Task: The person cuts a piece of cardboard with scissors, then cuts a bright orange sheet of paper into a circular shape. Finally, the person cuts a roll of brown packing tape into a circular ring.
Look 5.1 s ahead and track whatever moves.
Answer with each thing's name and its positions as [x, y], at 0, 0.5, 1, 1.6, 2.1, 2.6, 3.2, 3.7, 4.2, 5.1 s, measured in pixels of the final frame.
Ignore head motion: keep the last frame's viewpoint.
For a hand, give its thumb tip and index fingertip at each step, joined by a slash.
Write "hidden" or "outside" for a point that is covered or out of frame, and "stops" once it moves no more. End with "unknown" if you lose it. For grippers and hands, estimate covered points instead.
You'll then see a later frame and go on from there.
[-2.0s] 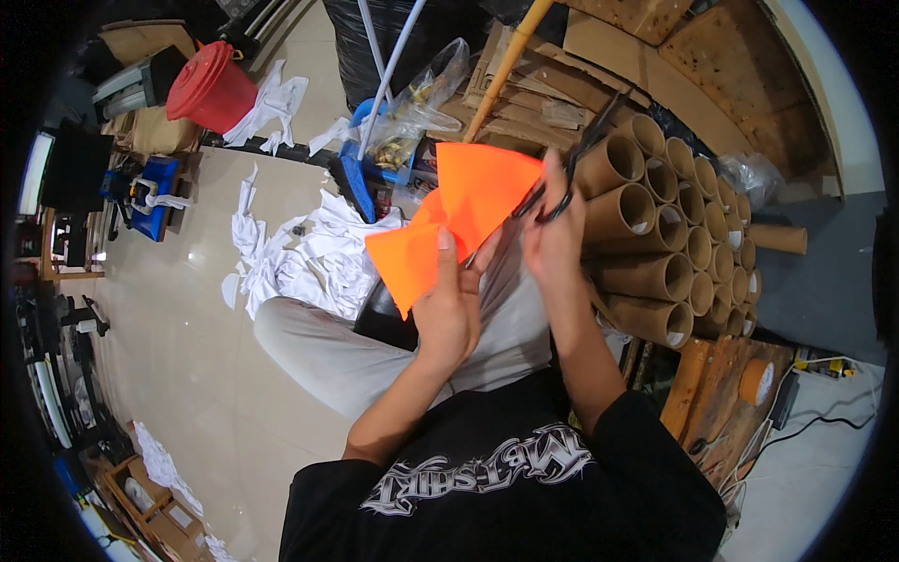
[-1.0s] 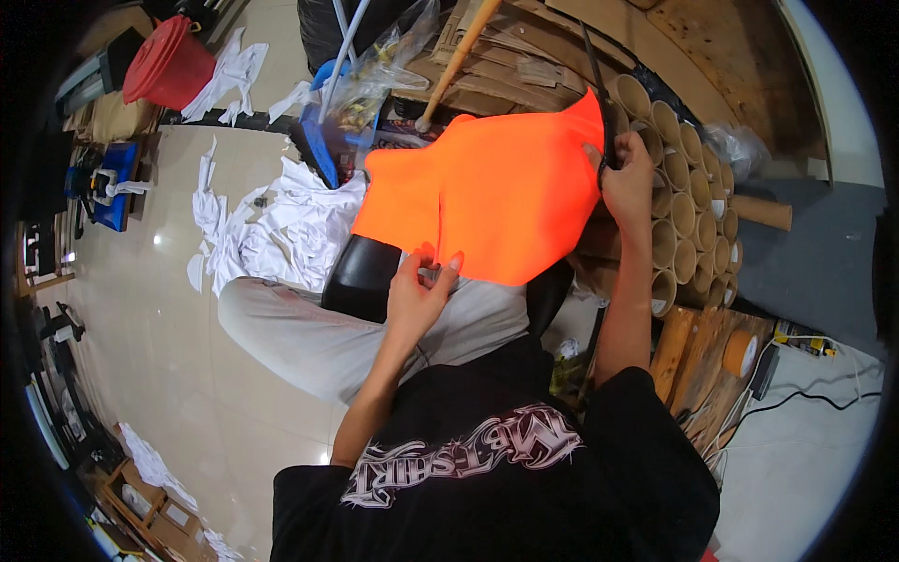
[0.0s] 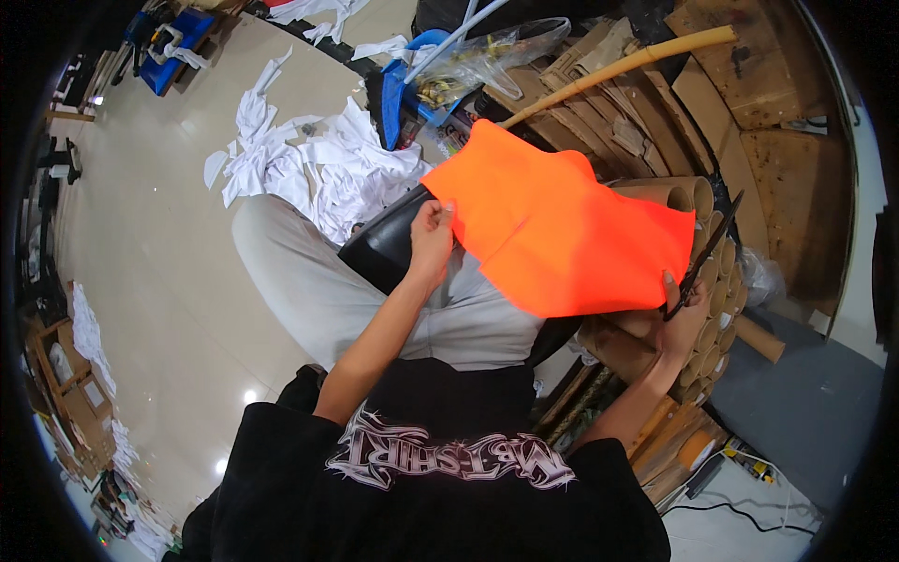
large black scissors: [707, 256] [689, 277] [660, 338] [512, 315] [516, 296] [517, 295] [554, 304] [562, 279] [565, 278] [553, 269]
large bright orange sheet: [562, 232] [561, 247] [532, 240] [520, 232] [519, 236] [520, 235] [513, 235] [513, 237] [505, 242] [505, 242]
left hand: [449, 203]/[455, 207] [458, 232]/[463, 220] [481, 254]/[483, 240] [488, 251]/[491, 247] [486, 275]/[489, 279] [483, 277]/[485, 269] [486, 282]/[484, 264] [491, 298]/[488, 285] [493, 298]/[488, 286] [497, 313]/[495, 303]
right hand: [669, 276]/[678, 272] [662, 298]/[671, 305] [656, 401]/[616, 346] [520, 348]/[485, 355] [514, 318]/[492, 334] [504, 316]/[491, 340] [566, 333]/[552, 349] [583, 305]/[592, 320] [585, 308]/[601, 315] [568, 288]/[588, 302]

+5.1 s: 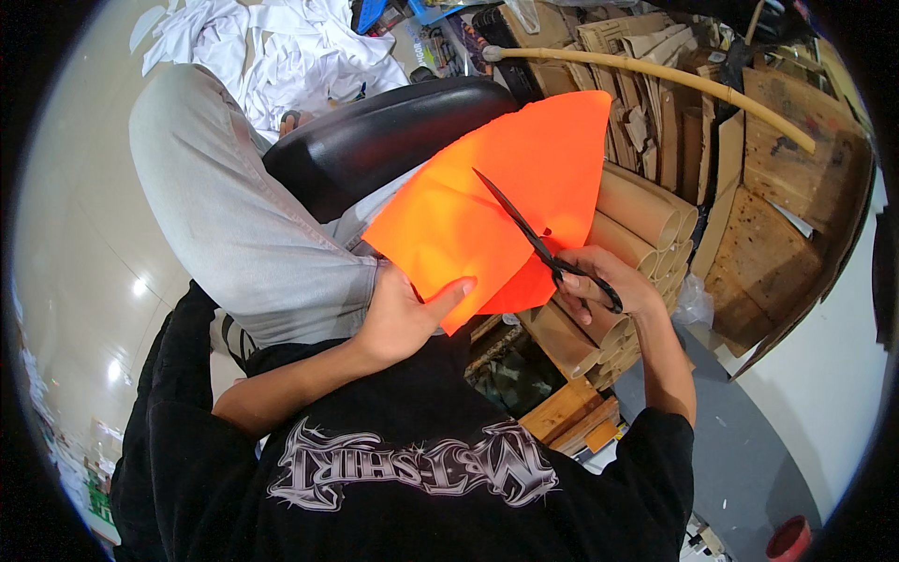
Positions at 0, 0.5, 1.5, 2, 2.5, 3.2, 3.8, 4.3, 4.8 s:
large black scissors: [541, 249] [541, 245] [544, 190] [521, 182] [524, 184] [505, 199] [488, 211] [482, 215] [488, 194]
large bright orange sheet: [499, 201] [495, 203] [495, 174] [483, 154] [489, 157] [480, 155] [478, 156] [473, 149] [490, 144]
small bright orange cutout: hidden hidden hidden hidden hidden hidden hidden [441, 288] [413, 267]
left hand: [469, 285]/[466, 271] [465, 288]/[463, 277] [437, 303]/[443, 274] [436, 304]/[448, 278] [440, 308]/[443, 284] [441, 332]/[447, 304] [445, 337]/[449, 288] [447, 338]/[451, 299] [410, 301]/[408, 265]
right hand: [559, 280]/[565, 294] [562, 282]/[580, 292] [586, 205]/[620, 211] [579, 186]/[590, 182] [589, 196]/[598, 168] [569, 205]/[582, 171] [563, 226]/[566, 175] [553, 229]/[563, 186] [559, 212]/[572, 172]

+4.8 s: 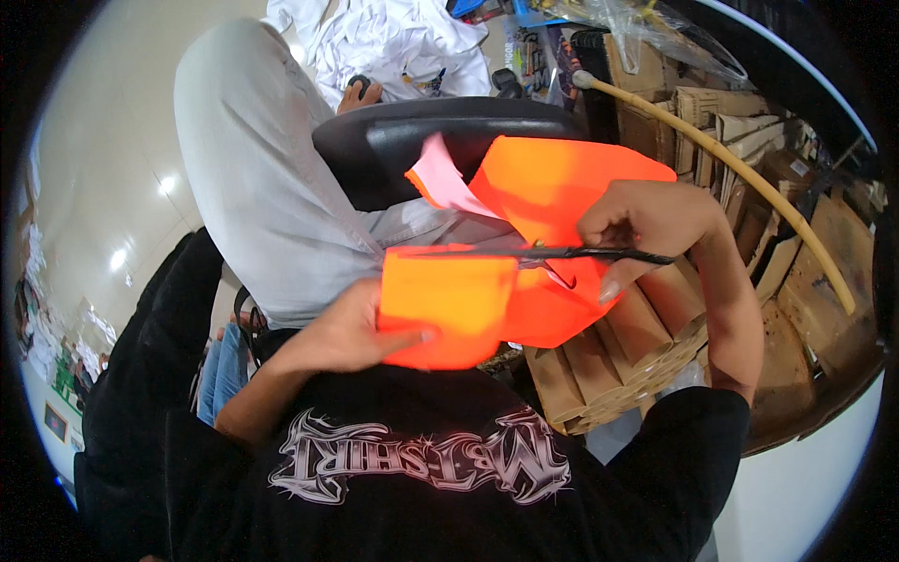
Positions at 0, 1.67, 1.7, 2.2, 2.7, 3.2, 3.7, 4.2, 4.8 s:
large black scissors: [539, 254] [699, 312] [697, 309] [656, 261] [671, 257] [665, 192] [668, 194] [660, 189] [658, 186]
large bright orange sheet: [559, 204] [570, 100] [622, 97] hidden hidden hidden hidden hidden hidden
small bright orange cutout: [444, 306] [384, 216] [384, 216] [384, 216] [384, 216] [384, 216] [381, 221] [372, 219] [365, 223]
left hand: [431, 331]/[438, 291] [665, 128]/[675, 92] [724, 124]/[736, 92] unknown
right hand: [600, 300]/[627, 260] [663, 347]/[654, 329] [659, 343]/[650, 327] [617, 303]/[605, 292] [649, 288]/[628, 265] [642, 210]/[605, 219] [637, 216]/[602, 213] [628, 210]/[596, 208] [619, 208]/[588, 208]

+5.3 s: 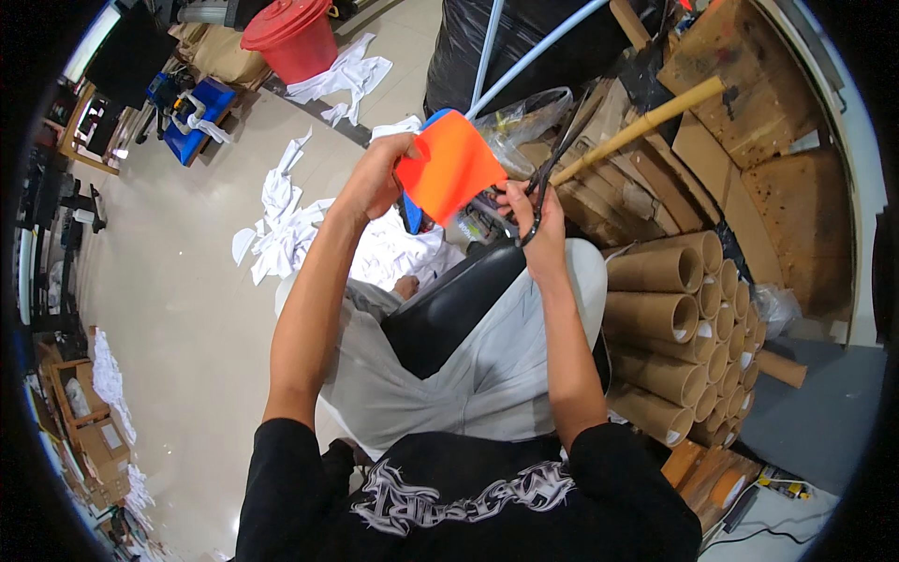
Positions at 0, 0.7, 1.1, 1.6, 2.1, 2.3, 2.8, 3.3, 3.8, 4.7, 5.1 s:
large black scissors: [548, 169] [557, 307] [550, 359] [557, 381] stops
small bright orange cutout: [449, 167] [446, 156] [432, 173] [423, 169] [434, 183] [489, 190] [579, 260] [542, 262] [571, 234] [625, 169] [533, 212]
roll of brown packing tape: [728, 488] [728, 488] [728, 488] [728, 488] [735, 484] [751, 438] [712, 398] [646, 340] [552, 267] [538, 242] [506, 230]
left hand: [414, 152]/[419, 157] [384, 130]/[397, 128] [399, 143]/[413, 145] [388, 140]/[402, 141] [400, 159]/[412, 154] [448, 164]/[452, 152] [550, 230]/[514, 213] [533, 235]/[510, 204] [509, 215]/[524, 187] [543, 231]/[545, 218] [502, 189]/[542, 196]
right hand: [513, 189]/[510, 193] [534, 339]/[557, 343] [520, 398]/[543, 394] [639, 414]/[633, 424] [736, 471]/[755, 484] [736, 420]/[769, 433] [504, 290]/[562, 234] [509, 291]/[577, 248] [567, 260]/[570, 230] [621, 204]/[620, 185] [553, 256]/[556, 200]

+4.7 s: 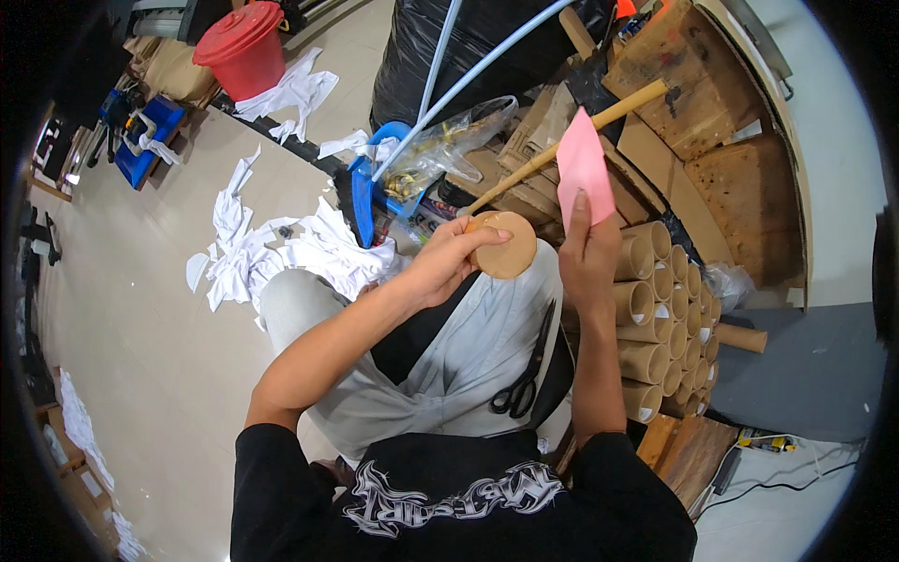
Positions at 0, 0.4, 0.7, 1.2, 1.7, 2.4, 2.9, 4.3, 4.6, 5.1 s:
large black scissors: [531, 372] [531, 372] [531, 372] [531, 372] [531, 372] [531, 372] [531, 372] [479, 294] stops
small bright orange cutout: [584, 171] [504, 215] [501, 217] [498, 217] [499, 220] [450, 173] [406, 143] [448, 190] [442, 186] [439, 186]
roll of brown packing tape: [503, 244] [473, 235] [471, 239] hidden hidden [453, 205] [412, 171] hidden hidden hidden
left hand: [507, 233]/[507, 221] [468, 196]/[504, 200] [479, 195]/[498, 192] [497, 223]/[493, 189] [499, 232]/[494, 193] [435, 159]/[453, 158] [388, 141]/[415, 137] [454, 188]/[445, 170] [450, 184]/[444, 167] [429, 176]/[442, 173]
right hand: [580, 203]/[577, 186] [518, 256]/[519, 203] [488, 280]/[507, 205] [522, 217]/[529, 187] [511, 223]/[515, 195] [545, 311]/[557, 302] [513, 413]/[532, 397] [454, 327]/[473, 324] [452, 325]/[473, 329] [453, 341]/[473, 330]

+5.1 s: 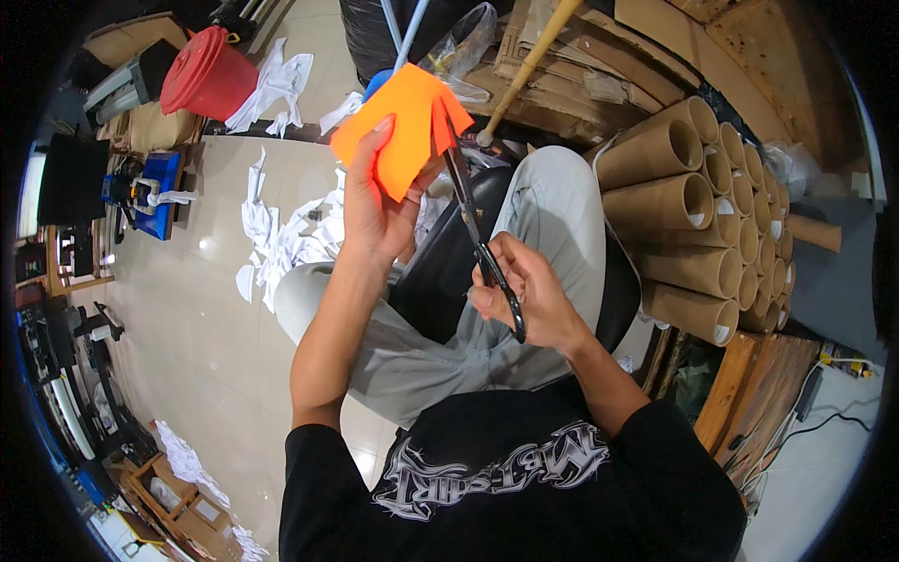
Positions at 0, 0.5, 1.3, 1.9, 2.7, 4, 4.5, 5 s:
large black scissors: [475, 236] [478, 212] [494, 209] [500, 206] [501, 214] [497, 239] [495, 248] [513, 282]
small bright orange cutout: [400, 129] [407, 134] [415, 139] [420, 151] [417, 172] [412, 222] [397, 230] [380, 251]
left hand: [379, 124]/[402, 113] [401, 131]/[401, 113] [423, 141]/[414, 120] [428, 157]/[423, 131] [426, 182]/[426, 156] [415, 244]/[424, 193] [396, 256]/[412, 198] [361, 278]/[410, 205]
right hand: [463, 298]/[489, 277] [459, 270]/[490, 261] [478, 257]/[511, 256] [490, 263]/[520, 257] [508, 280]/[531, 262] [518, 305]/[541, 276] [519, 312]/[549, 283] [543, 357]/[557, 309]

